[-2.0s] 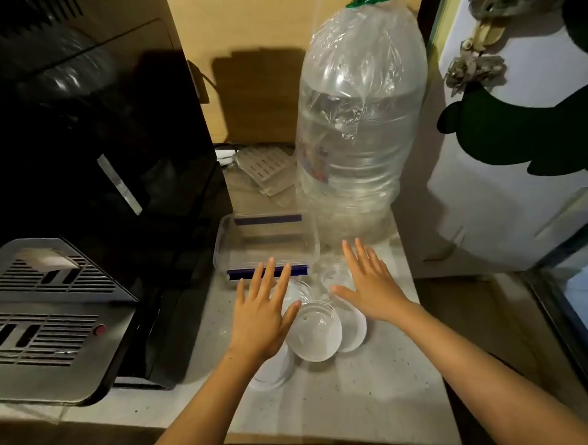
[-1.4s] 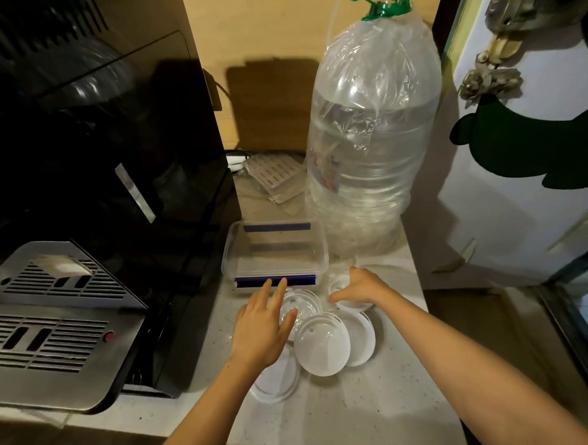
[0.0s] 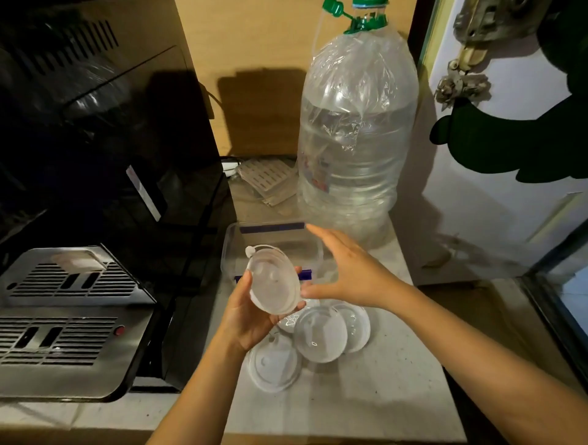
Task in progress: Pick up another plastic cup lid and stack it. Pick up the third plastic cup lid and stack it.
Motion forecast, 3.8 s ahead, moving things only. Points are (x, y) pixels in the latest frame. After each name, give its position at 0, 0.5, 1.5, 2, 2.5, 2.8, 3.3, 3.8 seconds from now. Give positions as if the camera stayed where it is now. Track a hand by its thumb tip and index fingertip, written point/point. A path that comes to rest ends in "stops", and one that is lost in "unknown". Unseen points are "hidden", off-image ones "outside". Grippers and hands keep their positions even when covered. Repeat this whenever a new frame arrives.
white plastic cup lid: (274, 281) (262, 311) (276, 304) hidden hidden hidden hidden hidden
white plastic cup lid: (321, 334) (315, 336) (302, 297) (291, 295) (286, 302) (290, 306) (287, 309) (294, 291)
white plastic cup lid: (349, 327) (349, 327) (349, 327) (349, 327) (349, 327) (349, 327) (344, 319) (326, 266)
left hand: (254, 274)/(295, 261) (251, 302)/(279, 290) (263, 294)/(302, 281) (271, 291)/(309, 279) (279, 297)/(301, 287) (286, 300)/(303, 294) (282, 304)/(298, 294) (285, 284)/(310, 275)
right hand: (294, 292)/(301, 218) (310, 366)/(305, 297) (293, 337)/(294, 253) (285, 336)/(276, 253) (322, 329)/(323, 255) (324, 345)/(345, 285) (326, 335)/(346, 282) (308, 298)/(331, 228)

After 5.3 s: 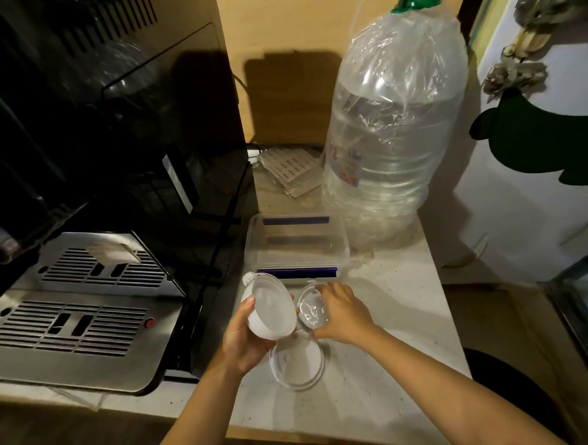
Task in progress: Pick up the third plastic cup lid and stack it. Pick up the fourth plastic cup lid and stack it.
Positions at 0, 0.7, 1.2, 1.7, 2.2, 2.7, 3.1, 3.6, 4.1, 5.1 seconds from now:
white plastic cup lid: (273, 306) (277, 298) (293, 290) hidden hidden hidden hidden hidden hidden hidden
white plastic cup lid: (317, 306) (323, 303) (314, 290) (301, 289) (290, 300) (262, 336) (262, 343) (278, 315) (299, 282) hidden
white plastic cup lid: (297, 362) (297, 362) (297, 362) (297, 362) (297, 362) (297, 362) (298, 357) (325, 298) (326, 272) (302, 277)
left hand: (260, 303)/(284, 287) (265, 298)/(290, 288) (286, 289)/(309, 281) (288, 289)/(313, 276) (281, 299)/(300, 284) (254, 339)/(269, 315) (253, 354)/(265, 322) (274, 320)/(284, 295) (297, 283)/(307, 261) (291, 271)/(317, 256)
right hand: (304, 334)/(314, 281) (313, 329)/(316, 275) (307, 327)/(297, 257) (300, 326)/(281, 253) (292, 339)/(274, 264) (291, 389)/(298, 321) (290, 385)/(300, 327) (322, 332)/(330, 274) (323, 297)/(317, 234) (297, 322)/(279, 251)

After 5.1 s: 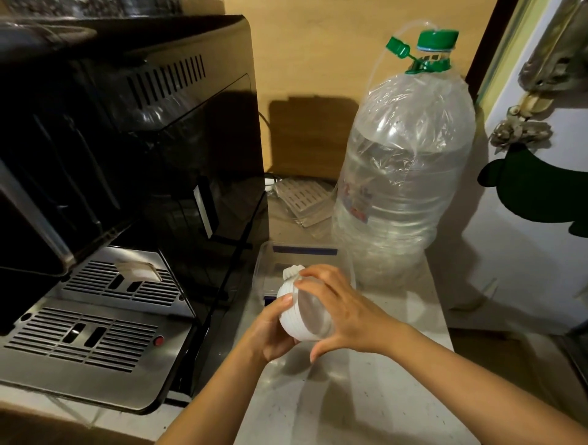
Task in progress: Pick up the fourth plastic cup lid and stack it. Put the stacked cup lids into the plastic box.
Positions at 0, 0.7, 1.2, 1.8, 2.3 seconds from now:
white plastic cup lid: (310, 308) (313, 303) (315, 263) (311, 257) (308, 275)
left hand: (300, 303)/(325, 289) (315, 302)/(330, 287) (295, 244)/(314, 246) (293, 253)/(292, 250) (293, 277)/(297, 276)
right hand: (301, 354)/(289, 282) (303, 340)/(290, 278) (307, 296)/(307, 237) (310, 282)/(316, 240) (319, 284)/(323, 265)

